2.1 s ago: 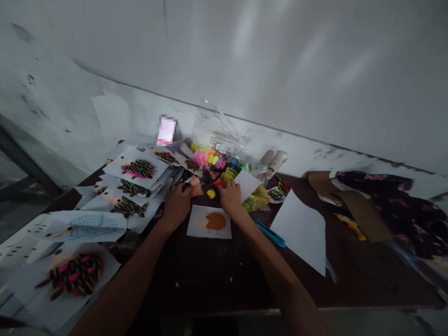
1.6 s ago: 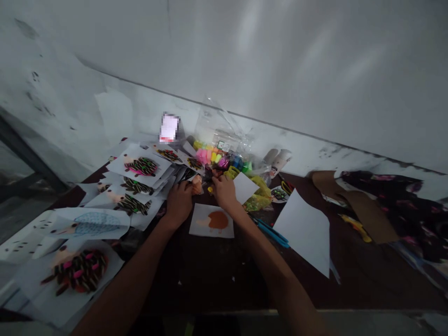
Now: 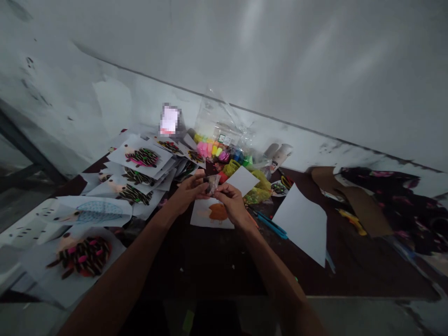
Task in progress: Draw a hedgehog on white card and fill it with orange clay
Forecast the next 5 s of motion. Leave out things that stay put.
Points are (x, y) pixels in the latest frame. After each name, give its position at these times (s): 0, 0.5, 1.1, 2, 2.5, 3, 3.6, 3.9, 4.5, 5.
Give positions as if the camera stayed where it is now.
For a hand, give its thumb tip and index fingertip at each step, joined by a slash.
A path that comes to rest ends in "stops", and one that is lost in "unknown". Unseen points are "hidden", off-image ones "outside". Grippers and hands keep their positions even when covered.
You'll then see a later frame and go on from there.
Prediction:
small clear bag of dark clay: (211, 184) (209, 192) (209, 193) (206, 195) (207, 194) (206, 194) (207, 194) (206, 194) (204, 192) (203, 192)
left hand: (209, 181)/(208, 176) (212, 191)/(208, 191) (211, 189)/(208, 189) (212, 195)/(209, 193) (211, 197)/(209, 192) (211, 197)/(208, 192) (211, 200)/(209, 191) (213, 199)/(208, 194) (209, 197)/(207, 190) (212, 197)/(207, 189)
right hand: (214, 192)/(217, 191) (217, 193)/(216, 199) (219, 194)/(219, 195) (212, 199)/(210, 197) (215, 197)/(214, 197) (211, 200)/(210, 201) (209, 201)/(207, 203) (211, 200)/(208, 201) (218, 195)/(214, 195) (219, 192)/(217, 197)

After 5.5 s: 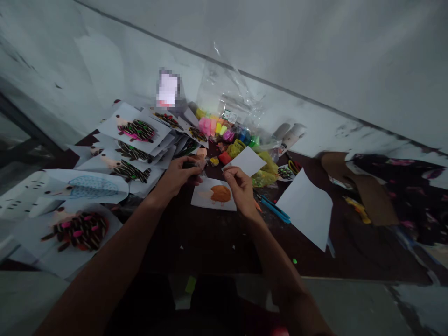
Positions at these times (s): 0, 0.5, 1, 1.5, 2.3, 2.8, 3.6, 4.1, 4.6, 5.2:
small clear bag of dark clay: (195, 166) (191, 169) (185, 190) (185, 193) (185, 194) (186, 194) (186, 195) (185, 194) (193, 184) (201, 183)
small dark clay piece: (224, 171) (220, 181) hidden hidden hidden hidden hidden hidden hidden hidden
left hand: (207, 169)/(199, 165) (196, 163)/(196, 168) (195, 177)/(198, 180) (194, 179)/(197, 181) (193, 182)/(200, 178) (193, 183)/(201, 180) (193, 183)/(201, 182) (193, 183)/(201, 182) (204, 171)/(202, 178) (213, 181)/(212, 176)
right hand: (227, 172)/(224, 177) (221, 179)/(220, 185) (218, 189)/(215, 190) (216, 185)/(215, 192) (217, 191)/(211, 190) (212, 192)/(208, 192) (215, 193)/(209, 194) (214, 193)/(209, 195) (209, 193)/(206, 192) (214, 187)/(214, 189)

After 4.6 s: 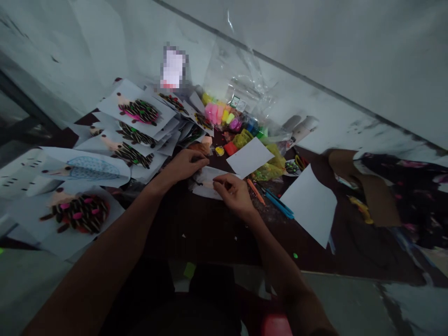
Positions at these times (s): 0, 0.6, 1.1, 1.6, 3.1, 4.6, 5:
small clear bag of dark clay: (197, 173) (206, 172) (208, 171) (210, 172) (192, 178) (190, 183) (189, 184)
left hand: (210, 161)/(207, 167) (219, 171)/(218, 166) (222, 172)/(219, 166) (221, 177)/(221, 169) (206, 165)/(207, 165) (200, 168)/(201, 169) (198, 171)/(202, 169)
right hand: (215, 183)/(211, 182) (221, 177)/(220, 179) (221, 179)/(215, 175) (216, 181)/(214, 179) (228, 180)/(228, 181) (227, 191)/(227, 195) (226, 193)/(225, 195)

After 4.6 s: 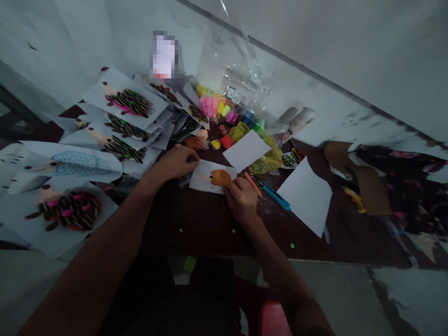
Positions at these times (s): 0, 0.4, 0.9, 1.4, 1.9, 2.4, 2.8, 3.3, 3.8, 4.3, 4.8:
small clear bag of dark clay: (186, 177) (185, 178) (181, 183) (181, 189) (181, 189) (181, 189) (181, 189) (181, 189) (181, 189) (199, 179) (207, 168)
left hand: (195, 162)/(197, 163) (194, 165)/(198, 163) (197, 176)/(201, 162) (195, 185)/(204, 163) (196, 185)/(204, 164) (195, 185)/(204, 164) (196, 184)/(205, 164) (195, 185)/(205, 164) (197, 184)/(205, 165) (216, 164)/(217, 166) (210, 167)/(220, 156)
right hand: (224, 185)/(224, 188) (223, 186)/(222, 189) (221, 190)/(222, 193) (220, 192)/(221, 191) (220, 195)/(220, 192) (223, 195)/(222, 191) (224, 194)/(222, 187) (223, 195)/(222, 190) (223, 195)/(221, 186) (210, 192)/(203, 189) (212, 175)/(211, 175)

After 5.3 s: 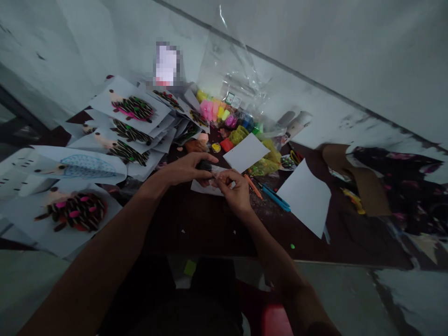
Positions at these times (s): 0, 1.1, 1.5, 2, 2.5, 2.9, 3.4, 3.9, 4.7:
white card with orange clay hedgehog: (211, 183) (211, 183) (211, 183) (211, 183) (211, 183) (211, 183) (217, 175) stops
small clear bag of dark clay: (208, 172) (209, 173) (200, 165) (188, 177) (189, 175) (189, 174) (190, 173) (190, 174) (186, 186)
small dark clay piece: hidden hidden (223, 191) (223, 191) (223, 191) (223, 191) (225, 184) (225, 182) hidden
left hand: (216, 176)/(219, 162) (215, 177)/(217, 167) (208, 166)/(209, 160) (199, 159)/(199, 163) (197, 162)/(200, 163) (198, 163)/(200, 164) (198, 159)/(199, 162) (198, 158)/(203, 158) (200, 165)/(203, 163)
right hand: (216, 177)/(215, 180) (215, 178)/(212, 180) (226, 174)/(222, 173) (222, 181)/(220, 185) (231, 171)/(228, 177) (228, 171)/(225, 172) (228, 170)/(226, 169) (224, 174)/(221, 175) (221, 178)/(217, 179)

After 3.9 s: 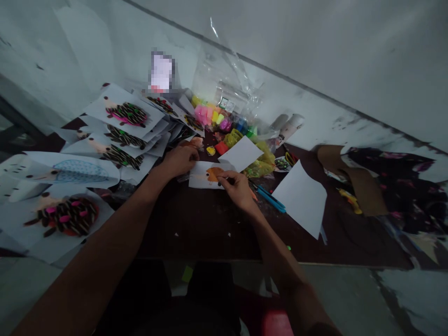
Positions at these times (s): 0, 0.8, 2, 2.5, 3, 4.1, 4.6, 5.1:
small clear bag of dark clay: (182, 176) (175, 187) stops
left hand: (192, 161)/(198, 161) (195, 168)/(198, 165) (196, 186)/(202, 168) stops
right hand: (218, 177)/(216, 177) (216, 180)/(212, 181) (218, 184)/(211, 180) (214, 191)/(209, 186) stops

